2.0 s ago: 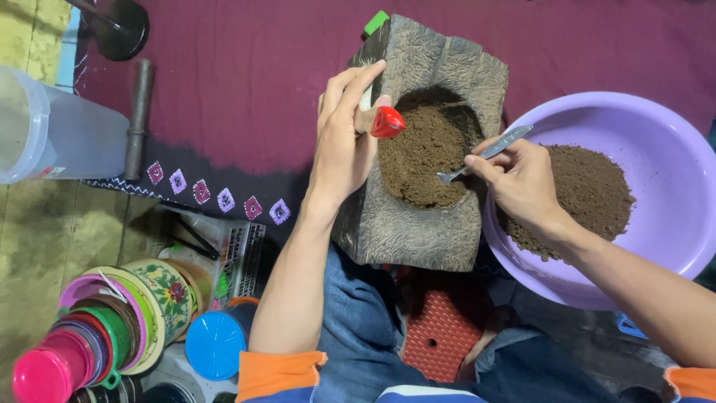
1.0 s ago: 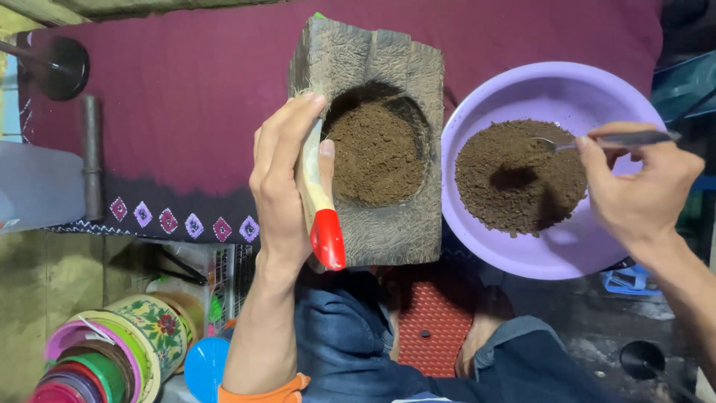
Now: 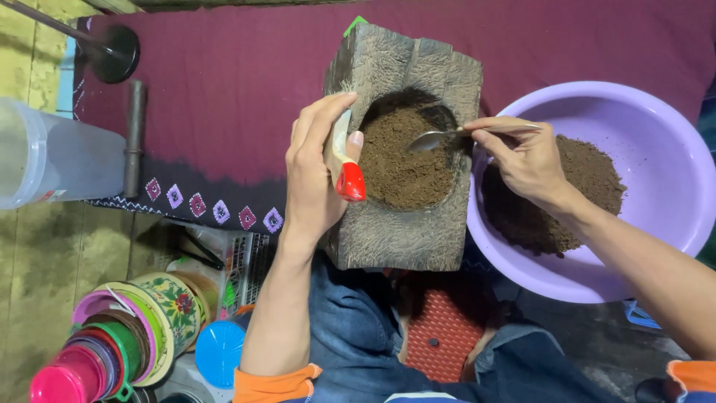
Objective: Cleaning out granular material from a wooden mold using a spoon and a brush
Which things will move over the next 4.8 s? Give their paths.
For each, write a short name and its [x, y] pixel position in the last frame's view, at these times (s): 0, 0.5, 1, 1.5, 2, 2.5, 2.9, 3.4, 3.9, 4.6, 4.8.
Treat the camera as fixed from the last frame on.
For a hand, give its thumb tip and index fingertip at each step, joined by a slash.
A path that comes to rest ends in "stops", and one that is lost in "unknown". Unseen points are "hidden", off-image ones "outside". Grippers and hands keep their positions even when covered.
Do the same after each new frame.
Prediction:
paintbrush with red-tipped wooden handle: [341, 154] [345, 159] [348, 155] [347, 154] [350, 151] [408, 276] [469, 211] [423, 204] [367, 192] [322, 123] [330, 126]
metal spoon: [470, 132] [474, 153] [458, 175] [508, 181] [600, 184] [628, 163] [616, 168] [607, 164] [586, 157] [455, 128] [458, 165]
left hand: [357, 130]/[357, 90] [360, 132]/[359, 92] [362, 128]/[361, 89] [362, 136]/[358, 98] [372, 135]/[359, 93] [453, 229]/[482, 195] [482, 224]/[493, 205] [454, 219]/[474, 177] [410, 163]/[414, 126] [341, 111]/[344, 91] [341, 115]/[344, 87]
right hand: [473, 135]/[469, 127] [480, 153]/[469, 153] [454, 177]/[447, 173] [516, 183]/[508, 172] [608, 185]/[607, 179] [630, 155]/[635, 155] [622, 162]/[621, 162] [614, 159]/[611, 160] [581, 159]/[585, 153] [466, 133]/[457, 126] [464, 172]/[455, 165]

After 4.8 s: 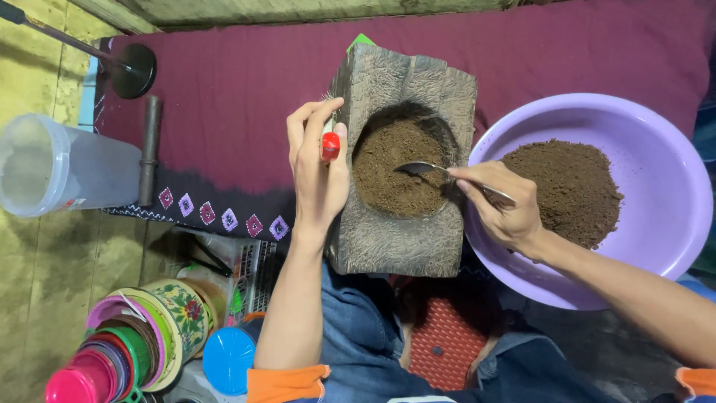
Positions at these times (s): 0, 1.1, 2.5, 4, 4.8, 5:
metal spoon: [453, 174] [471, 152] [479, 187] [482, 186] [464, 186] [477, 199]
right hand: [460, 180]/[450, 174] [481, 152]/[481, 141] [459, 178]/[441, 172] [463, 177]/[448, 174] [444, 177]/[431, 174] [458, 191]/[445, 188]

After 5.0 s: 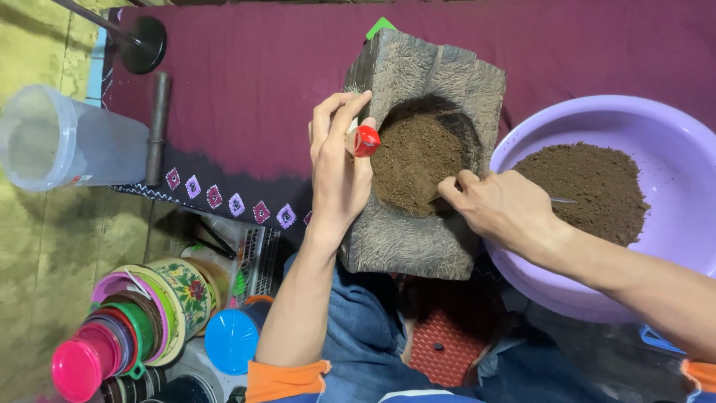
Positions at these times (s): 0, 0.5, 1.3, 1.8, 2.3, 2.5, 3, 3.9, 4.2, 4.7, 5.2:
metal spoon: [498, 198] [497, 197] [492, 173] [507, 183] [483, 183] [506, 169] [503, 167] [459, 148] [475, 156] [472, 146] [454, 149]
right hand: [478, 188]/[464, 184] [476, 185]/[461, 179] [476, 161]/[466, 159] [489, 176]/[478, 168] [460, 181]/[442, 178] [481, 162]/[465, 159] [478, 166]/[460, 167] [430, 149]/[422, 151] [458, 164]/[448, 163] [440, 168]/[435, 167] [421, 166]/[420, 166]

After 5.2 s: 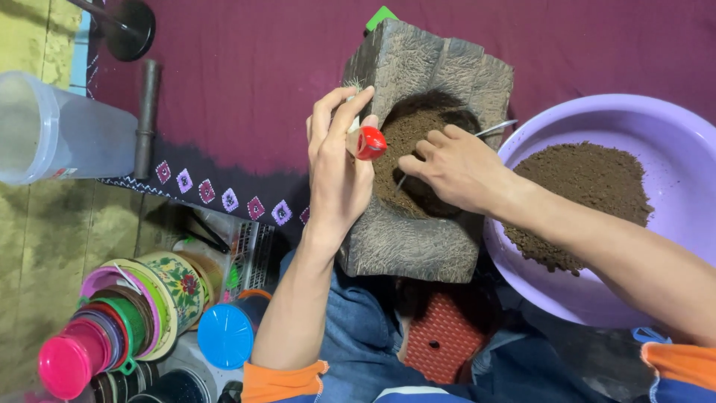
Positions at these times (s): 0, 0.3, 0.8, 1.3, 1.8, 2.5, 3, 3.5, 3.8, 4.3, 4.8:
paintbrush with red-tipped wooden handle: [358, 134] [360, 133] [362, 132] [360, 131] [361, 132] [360, 133] [359, 136] [358, 135] [358, 135] [355, 140] [472, 236]
metal spoon: [456, 147] [483, 143] [490, 145] [475, 154] [492, 151] [499, 142] [485, 113] [483, 124] [482, 142] [493, 160] [519, 147]
left hand: [373, 121]/[375, 88] [373, 121]/[374, 87] [377, 118]/[376, 86] [376, 118]/[377, 87] [376, 124]/[374, 93] [378, 124]/[374, 94] [377, 126]/[373, 94] [377, 118]/[376, 88] [376, 118]/[377, 89] [373, 118]/[376, 89] [477, 249]/[500, 199]
right hand: [422, 164]/[421, 164] [453, 160]/[450, 154] [462, 163]/[456, 158] [455, 167]/[450, 160] [499, 160]/[493, 149] [543, 151]/[494, 121] [489, 99]/[483, 92] [480, 109]/[498, 121] [479, 133]/[486, 145] [486, 157]/[482, 157] [530, 136]/[524, 141]

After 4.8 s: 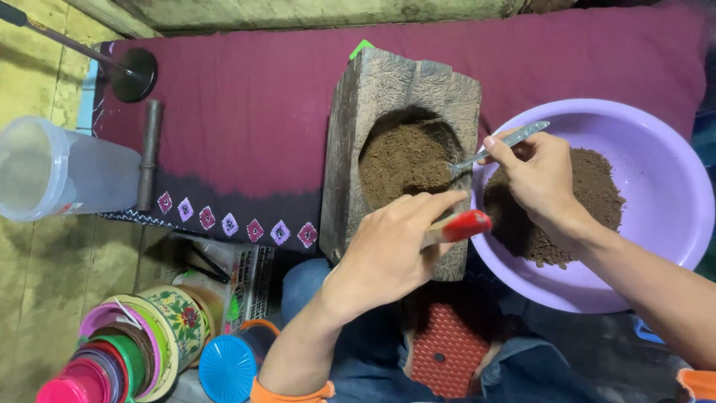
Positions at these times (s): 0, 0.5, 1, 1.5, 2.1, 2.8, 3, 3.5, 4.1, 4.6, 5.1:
paintbrush with red-tipped wooden handle: [441, 231] [431, 186] [451, 199] [405, 181] [325, 167] [329, 166] [332, 165] [332, 168] [331, 167] [328, 168] [313, 167]
metal spoon: [483, 154] [570, 143] [619, 176] [596, 167] [462, 139] [453, 126] [444, 134] [454, 123] [447, 166] [449, 177] [471, 153]
left hand: [446, 242]/[461, 195] [447, 198]/[441, 188] [474, 208]/[475, 179] [442, 180]/[440, 151] [354, 141]/[357, 121] [355, 141]/[360, 120] [356, 140]/[360, 119] [357, 142]/[361, 121] [359, 142]/[363, 123] [356, 143]/[361, 122] [333, 139]/[344, 117]
right hand: [491, 144]/[488, 149] [587, 134]/[585, 133] [636, 168]/[635, 168] [594, 166]/[601, 171] [465, 131]/[463, 128] [450, 111]/[453, 114] [440, 118]/[447, 126] [449, 105]/[461, 122] [446, 153]/[456, 164] [452, 162]/[450, 172] [476, 142]/[469, 156]

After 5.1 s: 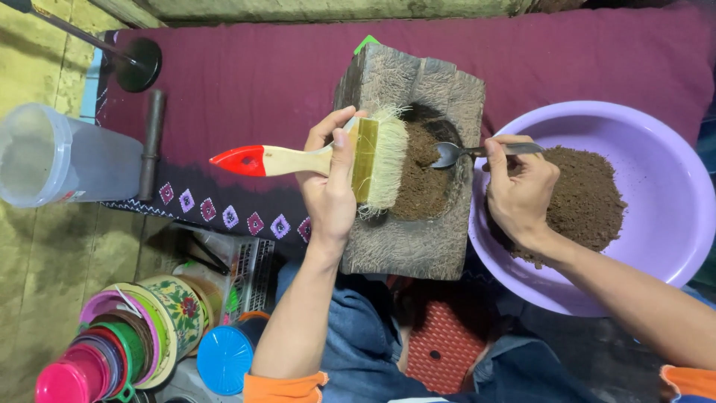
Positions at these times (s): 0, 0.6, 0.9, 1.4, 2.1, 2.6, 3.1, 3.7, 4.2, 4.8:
paintbrush with red-tipped wooden handle: [322, 160] [309, 160] [311, 161] [309, 160] [314, 159] [314, 160] [320, 163] [440, 222] [412, 178] [465, 207]
metal spoon: [483, 151] [457, 155] [463, 171] [449, 178] [474, 157] [480, 172] [470, 186] [498, 167] [636, 164] [638, 173]
left hand: [344, 132]/[356, 110] [320, 130]/[340, 109] [319, 131]/[339, 110] [318, 131]/[337, 110] [326, 133]/[343, 111] [329, 135]/[344, 111] [343, 139]/[353, 115] [466, 237]/[465, 219] [445, 181]/[447, 156] [453, 229]/[469, 219]
right hand: [489, 140]/[481, 154] [464, 155]/[459, 151] [467, 168]/[465, 164] [456, 183]/[447, 175] [490, 165]/[478, 157] [490, 171]/[478, 171] [476, 182]/[466, 187] [498, 157]/[486, 161] [657, 155]/[637, 159] [657, 167]/[639, 171]

